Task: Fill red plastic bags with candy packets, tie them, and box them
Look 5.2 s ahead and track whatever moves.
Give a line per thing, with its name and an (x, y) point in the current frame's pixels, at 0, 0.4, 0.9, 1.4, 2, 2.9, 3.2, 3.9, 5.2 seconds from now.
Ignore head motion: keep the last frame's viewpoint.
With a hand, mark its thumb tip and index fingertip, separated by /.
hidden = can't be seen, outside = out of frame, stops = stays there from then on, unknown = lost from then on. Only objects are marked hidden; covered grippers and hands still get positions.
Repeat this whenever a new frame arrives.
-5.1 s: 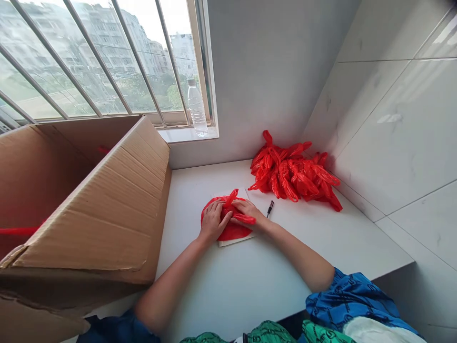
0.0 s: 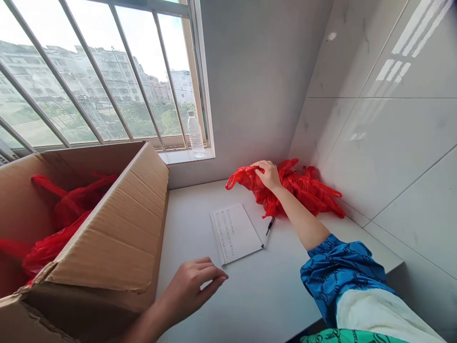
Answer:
red plastic bag of candy: (251, 180) (226, 226) (229, 229) (234, 227) (233, 221) (239, 231) (240, 235) (239, 243) (237, 237)
red candy packet with white lettering: hidden hidden hidden hidden hidden hidden hidden (238, 235) (235, 221)
left hand: (222, 277)/(227, 281) (212, 221)/(215, 213) (217, 213)/(217, 214) (205, 218)/(207, 218) (205, 212)/(201, 206) (231, 246)/(233, 252) (241, 238)/(242, 240) (232, 240)/(231, 237) (225, 227)/(227, 221)
right hand: (256, 168)/(251, 167) (242, 216)/(237, 214) (231, 218)/(228, 218) (262, 217)/(260, 218) (260, 204)/(262, 202) (248, 253)/(245, 218) (248, 234)/(247, 234) (248, 234)/(247, 228) (242, 219)/(241, 225)

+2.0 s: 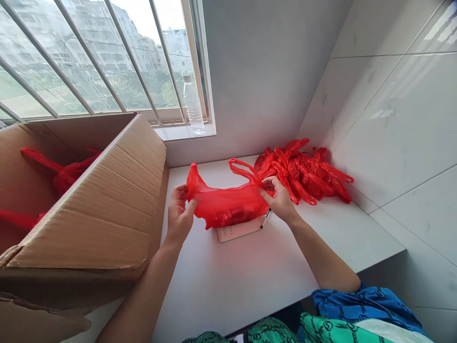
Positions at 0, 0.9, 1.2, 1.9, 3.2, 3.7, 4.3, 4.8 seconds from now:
red plastic bag of candy: (228, 204) (235, 213) (237, 217) (236, 223) (233, 219) (233, 222) (236, 218) (236, 220)
red candy packet with white lettering: hidden hidden hidden (234, 217) (229, 202) (224, 207) (233, 224) (233, 224)
left hand: (199, 194)/(195, 187) (225, 230)/(228, 235) (237, 221)/(239, 222) (228, 221)/(228, 218) (220, 209)/(224, 203) (224, 209)/(227, 207) (226, 217)/(228, 216) (231, 213)/(231, 207)
right hand: (259, 187)/(262, 184) (244, 234)/(242, 200) (245, 216)/(243, 216) (245, 215)/(245, 209) (239, 202)/(238, 207) (230, 217)/(233, 221) (251, 214)/(253, 210) (242, 205)/(237, 209)

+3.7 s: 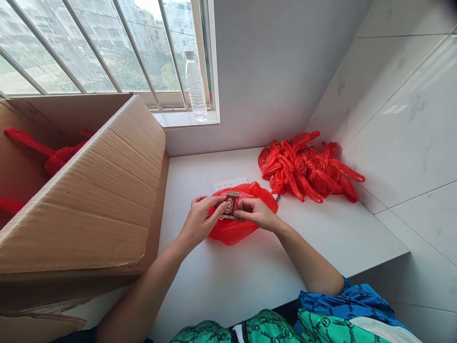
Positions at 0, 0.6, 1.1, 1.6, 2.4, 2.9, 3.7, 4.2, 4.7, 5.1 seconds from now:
red candy packet with white lettering: (230, 205) (240, 224) stops
dark red and gold candy packet: hidden hidden hidden hidden hidden hidden hidden (227, 209) (229, 208) (232, 194)
left hand: (227, 204)/(230, 202) (228, 211)/(229, 210) (234, 209)/(234, 202) (237, 211)/(231, 213) (236, 210)/(232, 214) (220, 214)/(214, 224) (217, 215)/(218, 211) (217, 217)/(219, 208) (217, 215)/(219, 205) (227, 205)/(229, 195)
right hand: (234, 213)/(236, 216) (253, 209)/(256, 205) (247, 201)/(240, 204) (242, 203)/(237, 205) (243, 202)/(243, 210) (246, 208)/(248, 211) (236, 214)/(235, 203) (238, 209)/(232, 204) (233, 215)/(224, 201) (237, 202)/(232, 198)

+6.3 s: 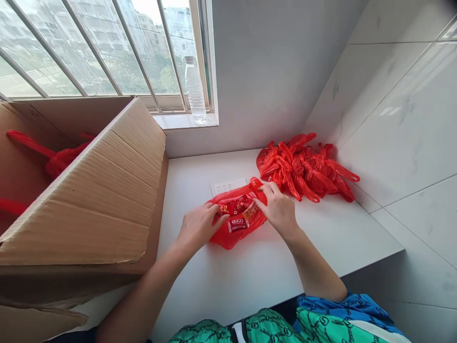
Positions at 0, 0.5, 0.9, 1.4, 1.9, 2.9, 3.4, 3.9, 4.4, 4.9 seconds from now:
red plastic bag of candy: (236, 216) (235, 209) (225, 192) (227, 204) (228, 201) (216, 197) (223, 205) (224, 211) stops
left hand: (225, 215)/(217, 219) (209, 195)/(213, 189) (180, 157)/(163, 137) (221, 179)/(236, 166) (227, 181)/(228, 167) (197, 167)/(196, 164) (210, 192)/(209, 186) (218, 202)/(218, 190) (219, 203)/(220, 193) (218, 202)/(221, 200)
right hand: (256, 197)/(260, 192) (257, 188)/(258, 190) (281, 140)/(273, 138) (218, 183)/(213, 172) (239, 161)/(226, 171) (260, 209)/(263, 211) (236, 214)/(231, 179) (218, 212)/(220, 188) (218, 213)/(219, 192) (220, 216)/(219, 192)

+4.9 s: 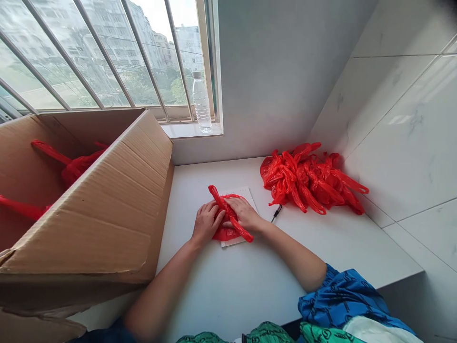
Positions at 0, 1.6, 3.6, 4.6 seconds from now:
red plastic bag of candy: (228, 220) outside hidden hidden
red plastic bag of candy: hidden hidden (282, 185) (230, 207)
left hand: (222, 210)/(225, 208) outside unknown

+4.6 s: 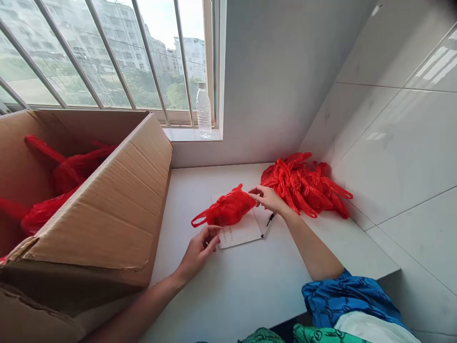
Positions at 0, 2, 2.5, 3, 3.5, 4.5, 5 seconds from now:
red plastic bag of candy: (230, 209) (231, 214) (231, 214) (233, 213) (231, 219) (236, 216) (241, 213)
left hand: (218, 238)/(222, 233) (213, 221)/(210, 212) (208, 217)/(201, 208) (211, 197)/(212, 194) (220, 203)/(219, 200) (225, 212)/(224, 205) (221, 207)/(222, 203)

